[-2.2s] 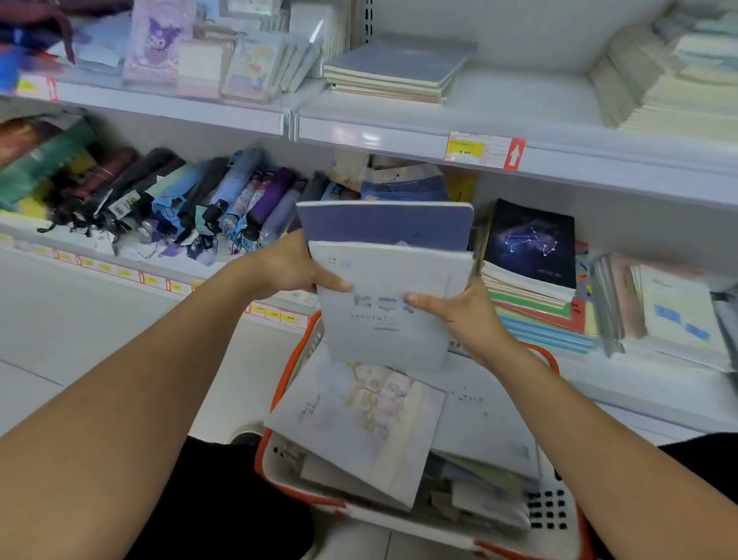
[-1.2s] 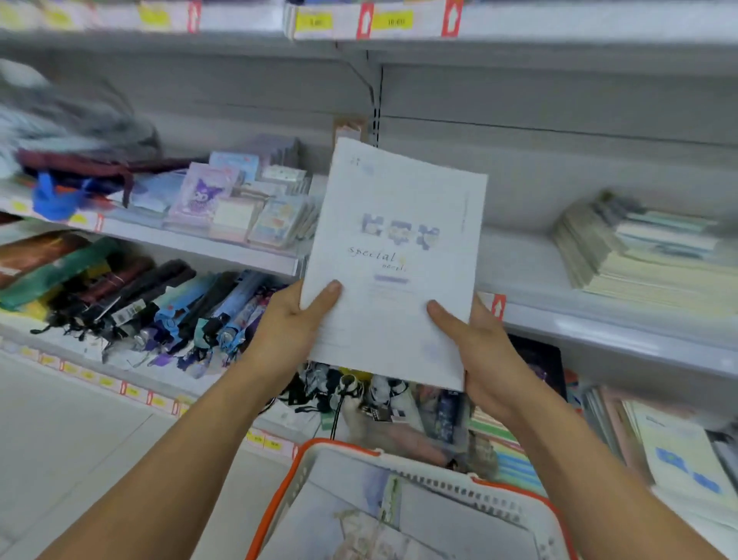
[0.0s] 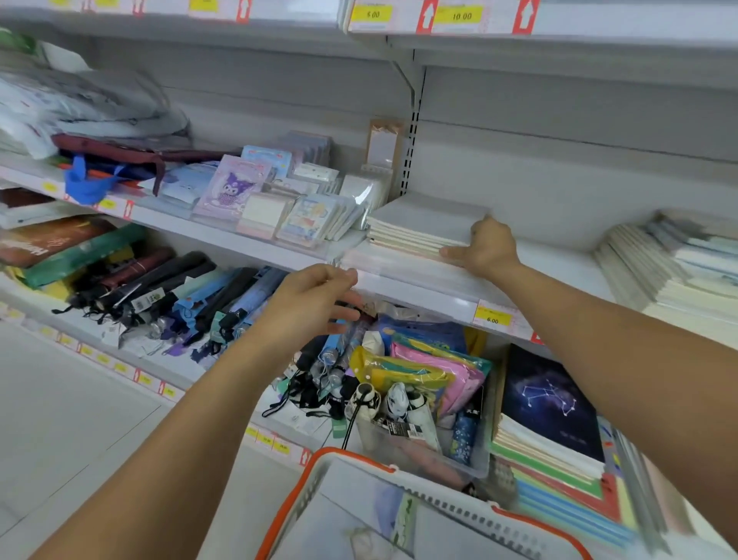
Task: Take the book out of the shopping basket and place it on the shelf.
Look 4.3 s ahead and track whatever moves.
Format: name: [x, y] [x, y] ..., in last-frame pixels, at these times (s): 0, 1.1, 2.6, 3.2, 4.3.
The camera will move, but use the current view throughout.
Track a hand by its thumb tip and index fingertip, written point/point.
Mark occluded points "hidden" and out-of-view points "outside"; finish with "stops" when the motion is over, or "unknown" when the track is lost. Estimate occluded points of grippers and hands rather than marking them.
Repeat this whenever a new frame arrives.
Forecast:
white 'special' notebook bundled with a navy one: [427, 217] [435, 239] [435, 239] [435, 239] hidden
pastel floral notebook: [371, 547] [424, 439] [454, 344] [451, 384] hidden
white notebook with misty grey hills: [461, 540] [461, 540] [388, 480] [421, 484] [435, 279]
left hand: [357, 270]/[361, 283] [364, 414]/[304, 436] [416, 347]/[424, 376] [391, 425]/[398, 403] [368, 289]/[362, 281]
right hand: [441, 252]/[471, 250] [464, 452]/[451, 425] [372, 409]/[398, 366] [444, 457]/[456, 424] [460, 297]/[456, 273]

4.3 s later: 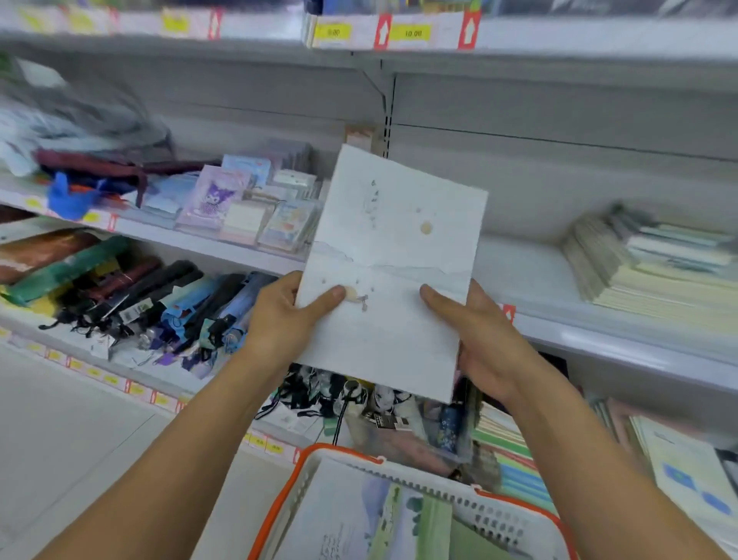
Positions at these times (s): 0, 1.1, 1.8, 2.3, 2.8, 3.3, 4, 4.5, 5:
white notebook with misty grey hills: [392, 275] [394, 213] hidden hidden hidden hidden [401, 235] hidden hidden
watercolor green field notebook: [369, 520] [369, 520] [366, 551] [381, 547] [348, 413] [328, 417] [392, 337] [388, 440] [426, 344]
green 'The Sunset' notebook: [482, 545] [482, 545] [482, 545] [482, 545] outside [452, 548] [352, 437] [381, 518] [386, 493]
left hand: [341, 288]/[336, 281] [320, 256]/[329, 263] [354, 430]/[342, 414] [345, 442]/[301, 452] [346, 375]/[334, 378] [335, 383]/[322, 381] [347, 359]/[356, 369] [325, 450]/[336, 432] [325, 454]/[343, 404]
right hand: [423, 291]/[421, 270] [410, 229]/[434, 231] outside/[415, 484] [423, 499]/[420, 478] [399, 491]/[401, 477] [428, 488]/[430, 469] [344, 401]/[376, 402] [400, 491]/[408, 461] [403, 498]/[409, 470]

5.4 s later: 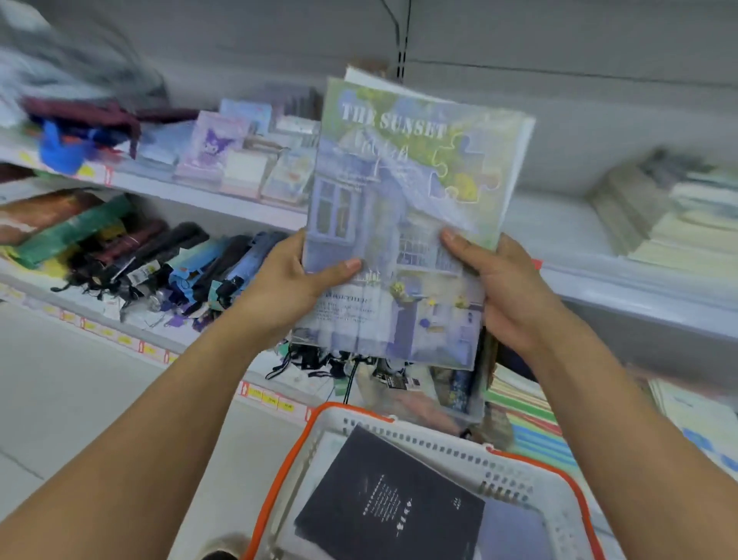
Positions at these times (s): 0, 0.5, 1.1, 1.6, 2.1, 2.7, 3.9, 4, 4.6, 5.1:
green 'The Sunset' notebook: [406, 225] [404, 120] [412, 159] hidden hidden hidden hidden hidden hidden hidden
dark navy notebook: [390, 502] [390, 502] [390, 502] [386, 521] [374, 427] [327, 419] [412, 489] [417, 492] [412, 481] [492, 388]
blue cloud notebook: [513, 533] [513, 533] [513, 533] [513, 533] [513, 533] outside [363, 555] [363, 551] [366, 550] [404, 379]
left hand: [359, 265]/[358, 242] [313, 170]/[332, 184] [338, 259]/[339, 275] [355, 382]/[349, 364] [386, 337]/[355, 392] [330, 366]/[335, 365] [329, 428]/[316, 427] [330, 425]/[318, 423] [336, 423]/[323, 420] [373, 365]/[379, 339]
right hand: [441, 239]/[436, 226] [454, 161]/[448, 163] [467, 168]/[479, 165] [412, 543]/[432, 474] [387, 412]/[400, 411] outside/[454, 486] [391, 538]/[425, 486] [398, 533]/[431, 501] [390, 515]/[399, 492] [439, 406]/[445, 372]

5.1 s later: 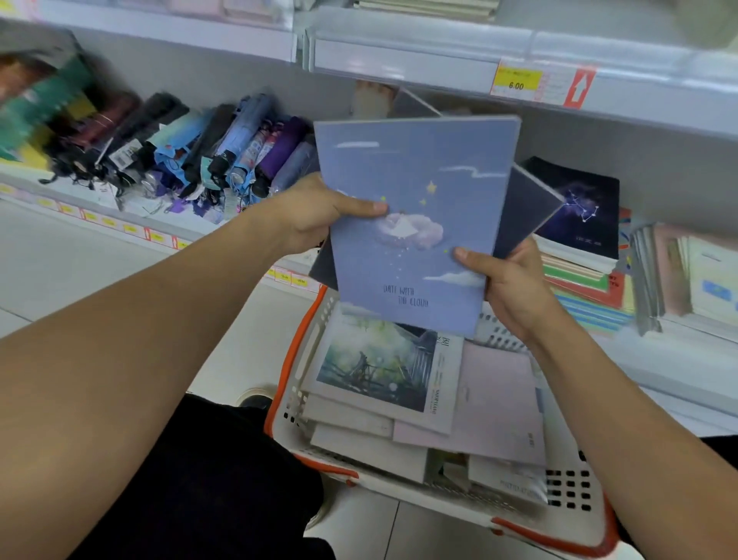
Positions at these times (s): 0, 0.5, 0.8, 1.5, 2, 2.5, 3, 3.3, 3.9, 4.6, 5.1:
dark navy notebook: [521, 208] [396, 245] [382, 231] hidden hidden hidden hidden hidden hidden hidden hidden
blue cloud notebook: [415, 225] [390, 306] [382, 300] outside outside outside outside stops
white notebook with forest picture: [383, 364] [383, 364] [383, 364] [383, 364] [383, 364] [383, 364] [383, 364] [383, 364] [395, 330] [327, 215] [315, 176]
pale pink notebook: [487, 406] [487, 406] [487, 406] [487, 406] [487, 406] [487, 406] [487, 406] [487, 406] [487, 406] [460, 399] [414, 291]
left hand: [381, 214]/[387, 188] [347, 285]/[345, 259] [343, 282]/[344, 265] outside outside/[307, 29] [298, 23]/[326, 63] [326, 60]/[336, 100] [341, 245]/[329, 248] [364, 242]/[316, 268] [335, 214]/[311, 205] [354, 206]/[343, 207]
right hand: [453, 255]/[461, 221] [412, 305]/[421, 281] [408, 308]/[408, 290] outside outside outside outside [372, 297]/[401, 291] [435, 321]/[443, 321] [433, 398]/[452, 338] [421, 254]/[428, 267]

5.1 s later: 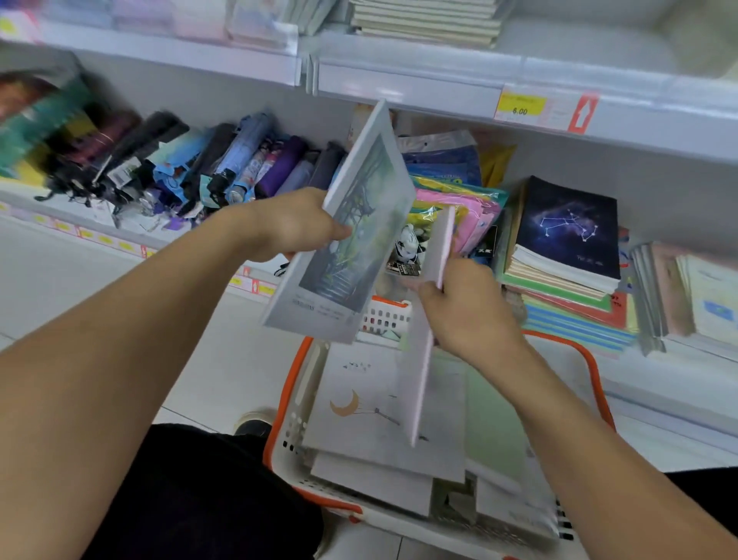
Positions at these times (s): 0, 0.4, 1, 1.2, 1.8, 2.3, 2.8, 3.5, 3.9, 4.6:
white notebook with forest picture: [346, 229] [422, 94] [440, 281] [442, 311] [467, 264] hidden hidden hidden hidden hidden
pale pink notebook: [427, 323] [366, 264] [404, 343] [404, 346] [415, 325] [433, 3] outside outside stops
white crescent moon notebook: [383, 410] [383, 410] [383, 410] [383, 410] [383, 410] [383, 410] [383, 410] [383, 410] [384, 406] [399, 238]
left hand: [360, 231]/[348, 231] [388, 211]/[388, 218] [349, 286]/[367, 261] [354, 300]/[368, 277] [352, 288]/[375, 250] [369, 109]/[378, 120] outside/[325, 28] [335, 108]/[342, 140] [356, 262]/[350, 262] [381, 221]/[365, 236]
right hand: [427, 278]/[434, 291] [311, 289]/[347, 232] [424, 329]/[436, 306] [427, 335]/[436, 307] [428, 347]/[435, 322] [483, 98]/[489, 80] outside outside [412, 431]/[431, 354] [456, 270]/[443, 251]

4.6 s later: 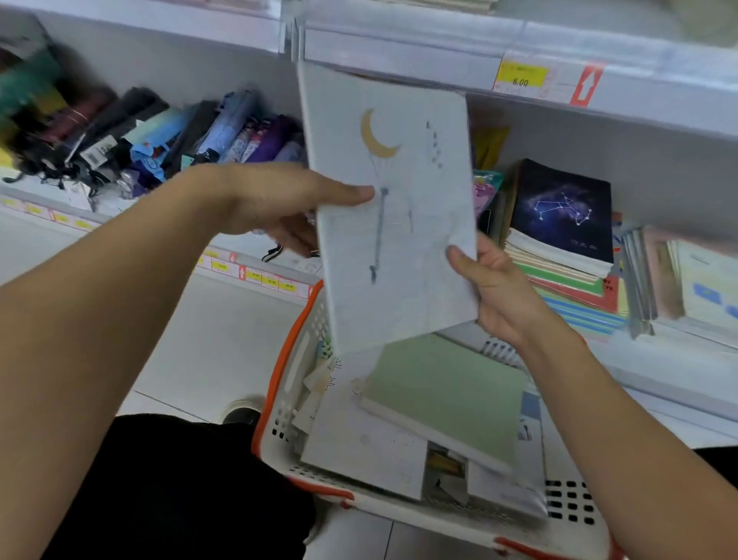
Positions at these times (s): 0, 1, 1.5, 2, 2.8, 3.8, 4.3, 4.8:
white crescent moon notebook: [392, 214] [297, 224] [388, 97] [381, 270] hidden hidden hidden hidden
plain light green notebook: [447, 398] [446, 253] [389, 255] [379, 334] [420, 48] outside hidden hidden
white notebook with gold motif: [367, 433] [367, 433] [367, 433] [367, 433] [367, 433] [372, 412] [373, 408] [386, 362]
left hand: [372, 198]/[355, 215] [323, 197]/[312, 195] [357, 180]/[370, 157] [304, 294]/[313, 279] [338, 154]/[349, 143] [262, 5]/[305, 47] [345, 235]/[336, 240] [342, 254]/[334, 213]
right hand: [450, 252]/[437, 232] [487, 241]/[471, 221] [425, 262]/[449, 234] [399, 341]/[408, 315] [443, 135]/[436, 112] outside [387, 389]/[425, 341] [430, 305]/[436, 302]

